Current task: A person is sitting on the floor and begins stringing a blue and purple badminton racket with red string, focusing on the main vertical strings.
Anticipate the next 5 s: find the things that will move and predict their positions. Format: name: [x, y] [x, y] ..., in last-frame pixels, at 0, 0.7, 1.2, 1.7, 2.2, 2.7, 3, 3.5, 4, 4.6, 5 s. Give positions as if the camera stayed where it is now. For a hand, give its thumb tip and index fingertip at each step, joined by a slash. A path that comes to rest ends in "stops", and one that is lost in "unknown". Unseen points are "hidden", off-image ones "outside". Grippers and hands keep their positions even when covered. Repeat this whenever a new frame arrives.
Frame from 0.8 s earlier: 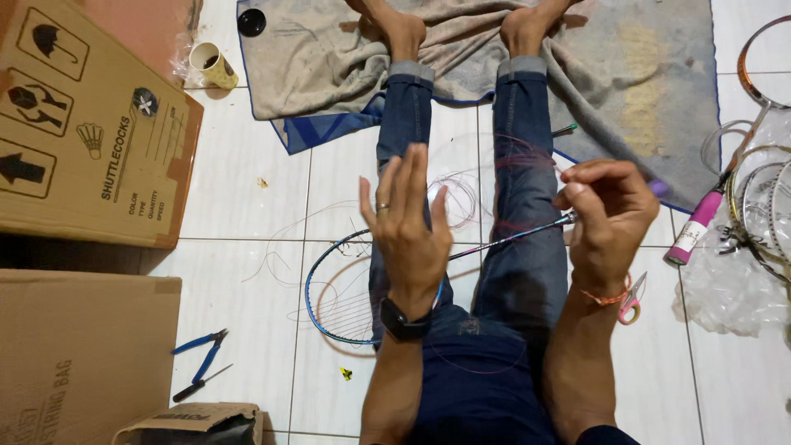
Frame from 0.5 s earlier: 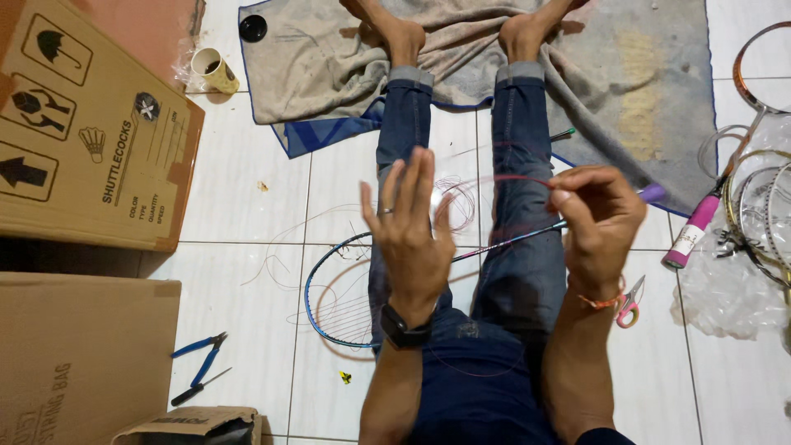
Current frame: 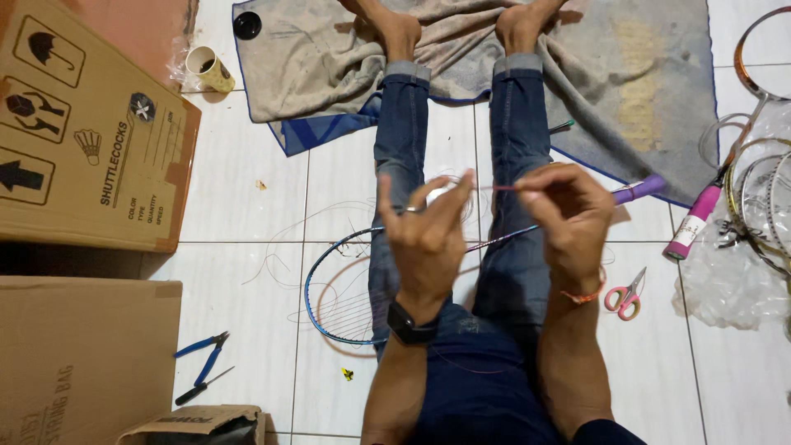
red badminton string: [494, 189] [493, 175] [487, 184] [487, 206] [478, 177] [488, 206] [473, 196] [470, 206] [477, 206] [472, 200] [480, 202]
left hand: [467, 197]/[475, 174] [439, 189]/[420, 152] [439, 189]/[444, 168] [492, 207]/[490, 168] [420, 192]/[410, 153] [493, 222]/[499, 196] [468, 203]/[451, 155] [462, 195]/[465, 200] [478, 202]/[464, 143] [386, 205]/[349, 153] [448, 210]/[462, 219]
right hand: [523, 190]/[529, 184] [560, 180]/[567, 175] [553, 187]/[560, 181] [496, 199]/[503, 195] [562, 183]/[569, 176] [498, 204]/[503, 194] [519, 185]/[513, 180] [446, 259]/[451, 204] [477, 221]/[457, 195] [597, 174]/[589, 179] [541, 191]/[541, 191]

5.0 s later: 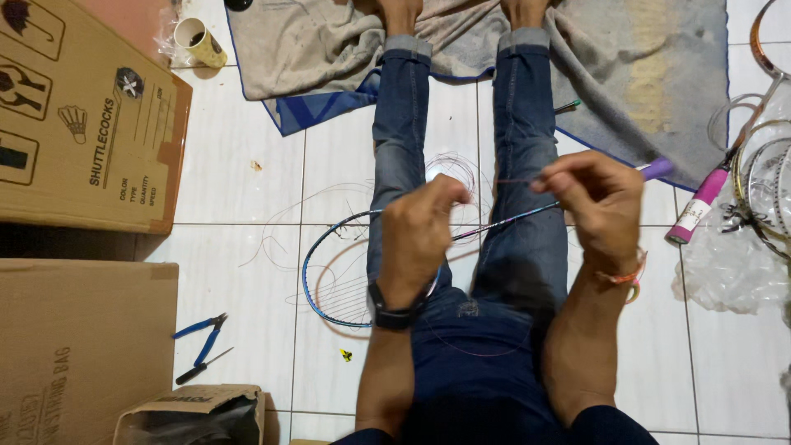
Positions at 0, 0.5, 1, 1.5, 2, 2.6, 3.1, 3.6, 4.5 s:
red badminton string: [484, 183] [461, 180] [457, 181] [460, 184] [461, 183] [470, 179] [465, 176] [452, 155] [450, 181]
left hand: [451, 192]/[465, 201] [422, 170]/[435, 149] [449, 197]/[440, 205] [461, 215]/[454, 205] [457, 203]/[465, 202] [460, 157]/[473, 134] [444, 155]/[440, 123] [284, 109]/[273, 92] [405, 216]/[405, 198]
right hand: [548, 172]/[548, 172] [540, 157]/[541, 157] [521, 152]/[527, 149] [489, 159]/[481, 136] [505, 154]/[493, 137] [505, 156]/[489, 171] [536, 148]/[527, 167] [609, 135]/[596, 131] [457, 242]/[454, 225]

